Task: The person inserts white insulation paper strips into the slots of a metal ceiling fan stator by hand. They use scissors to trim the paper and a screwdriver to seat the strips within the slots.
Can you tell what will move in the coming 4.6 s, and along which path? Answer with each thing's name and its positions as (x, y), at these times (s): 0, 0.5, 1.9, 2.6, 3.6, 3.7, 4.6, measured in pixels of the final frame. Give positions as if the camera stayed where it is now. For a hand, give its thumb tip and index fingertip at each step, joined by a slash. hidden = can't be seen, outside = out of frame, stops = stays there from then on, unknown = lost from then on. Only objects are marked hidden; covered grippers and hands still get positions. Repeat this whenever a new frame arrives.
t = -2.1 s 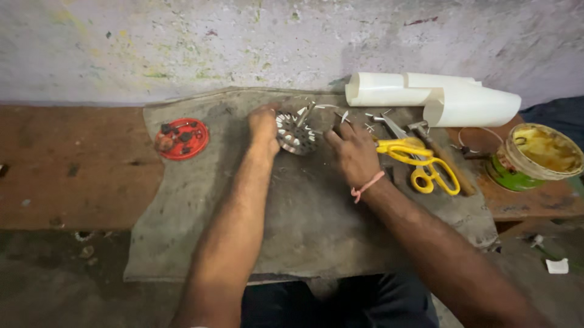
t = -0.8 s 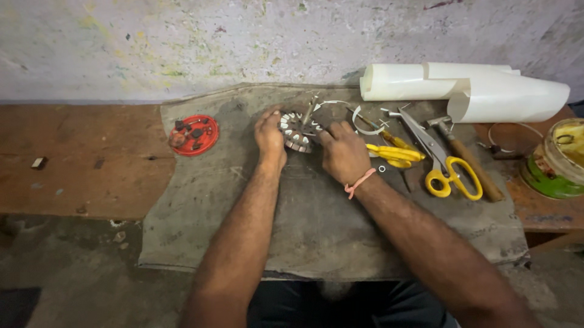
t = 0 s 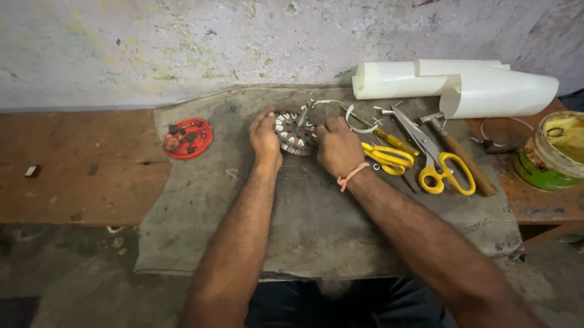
smaller yellow-handled scissors: (366, 149) (369, 149) (374, 152) (379, 136) (367, 149) (371, 151) (369, 154)
left hand: (272, 117)/(276, 108) (272, 115)/(278, 105) (316, 154)/(279, 111) (307, 159)/(269, 112) (308, 165)/(282, 117) stops
right hand: (324, 143)/(320, 136) (326, 143)/(321, 134) (327, 149)/(327, 139) (324, 132)/(321, 122) (324, 152)/(318, 140) (320, 153)/(313, 141) (321, 151)/(321, 146)

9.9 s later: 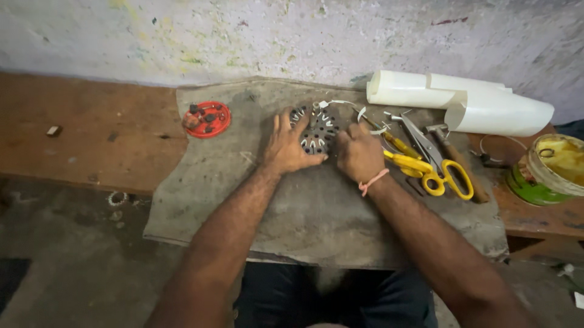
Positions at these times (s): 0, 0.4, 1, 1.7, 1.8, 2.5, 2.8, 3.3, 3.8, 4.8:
smaller yellow-handled scissors: (385, 154) (388, 154) (386, 154) (386, 152) (386, 154) (385, 156) (389, 154) (389, 156) (386, 152) (399, 148)
left hand: (323, 160)/(310, 111) (325, 158)/(308, 111) (330, 161)/(294, 114) (329, 161)/(293, 113) (329, 161)/(292, 113) (329, 161)/(293, 111) (329, 162)/(293, 111) (323, 164)/(297, 110) (322, 162)/(295, 109) (316, 144)/(281, 106)
right hand: (341, 146)/(342, 141) (342, 149)/(345, 138) (346, 139)/(344, 131) (345, 140)/(343, 132) (346, 140)/(344, 132) (344, 142)/(343, 137) (343, 144)/(344, 138) (344, 144)/(343, 139) (344, 146)/(343, 139) (364, 139)/(361, 127)

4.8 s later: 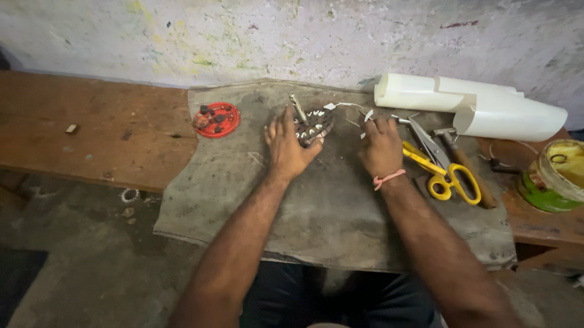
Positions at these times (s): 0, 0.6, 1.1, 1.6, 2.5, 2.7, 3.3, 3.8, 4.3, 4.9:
round metal fan stator with shaft and white slot liners: (311, 127) (317, 125) (321, 138) (321, 141) (325, 139) (323, 140) (321, 139) stops
smaller yellow-handled scissors: (402, 149) (405, 148) (407, 151) (403, 164) (406, 124) (400, 135) (396, 128) (394, 122) (377, 127) (388, 132)
left hand: (320, 143)/(286, 105) (322, 132)/(321, 127) (323, 120)/(311, 121) (325, 121)/(312, 121) (330, 118)/(337, 109) (329, 115)/(338, 109) (328, 113)/(336, 104) (326, 113)/(335, 106) (323, 115)/(332, 108) (322, 113)/(329, 104)
right hand: (367, 139)/(365, 128) (364, 149)/(367, 129) (372, 134)/(373, 127) (359, 146)/(359, 134) (355, 135)/(353, 124) (351, 132)/(348, 117) (347, 128)/(343, 117) (344, 132)/(340, 120) (343, 123)/(347, 125) (343, 121)/(336, 110)

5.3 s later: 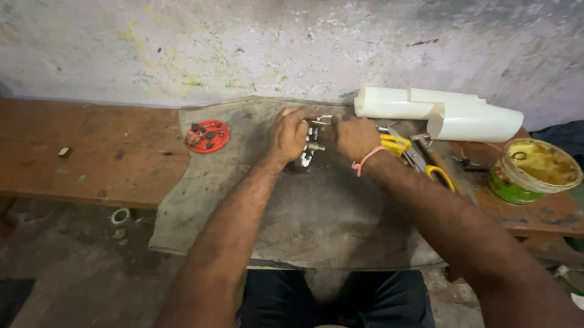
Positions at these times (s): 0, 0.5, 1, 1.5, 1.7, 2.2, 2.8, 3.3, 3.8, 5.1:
round metal fan stator with shaft and white slot liners: (307, 146) (306, 146) (306, 146) (307, 146) (306, 146) (305, 148) (304, 146) (297, 145) stops
smaller yellow-handled scissors: (374, 137) (370, 135) (370, 126) (367, 132) (351, 133) (351, 133) (383, 145) (397, 164) (385, 162) (359, 146)
left hand: (303, 123)/(311, 115) (303, 125)/(308, 107) (304, 127)/(310, 108) (305, 125)/(311, 106) (305, 125)/(310, 106) (306, 126)/(311, 109) (296, 127)/(304, 112) (286, 124)/(286, 110) (306, 175)/(277, 122) (300, 173)/(277, 123)
right hand: (330, 131)/(341, 125) (330, 132)/(331, 127) (333, 138)/(330, 126) (333, 137)/(321, 120) (328, 131)/(324, 128) (323, 134)/(321, 126) (348, 135)/(346, 127) (357, 163)/(361, 157) (354, 168)/(344, 148) (323, 158)/(326, 152)

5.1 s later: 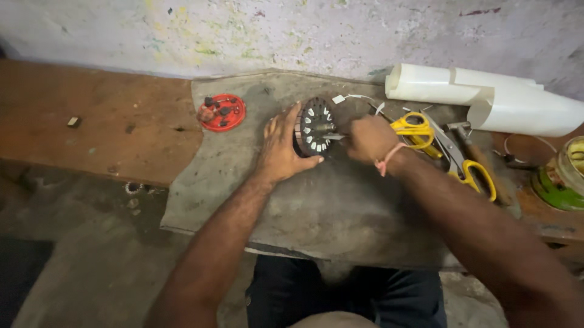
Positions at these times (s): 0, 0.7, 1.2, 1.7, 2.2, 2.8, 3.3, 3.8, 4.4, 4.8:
smaller yellow-handled scissors: (389, 133) (410, 136) (383, 136) (374, 123) (360, 121) (358, 116) (372, 115) (363, 114) (381, 120) (365, 132)
right hand: (346, 145)/(350, 138) (363, 142)/(364, 133) (341, 151)/(339, 142) (334, 144)/(339, 143) (330, 147)/(334, 145) (327, 147)/(331, 144) (335, 145)/(338, 141) (331, 148)/(335, 146) (345, 145)/(344, 141) (328, 152)/(331, 142)

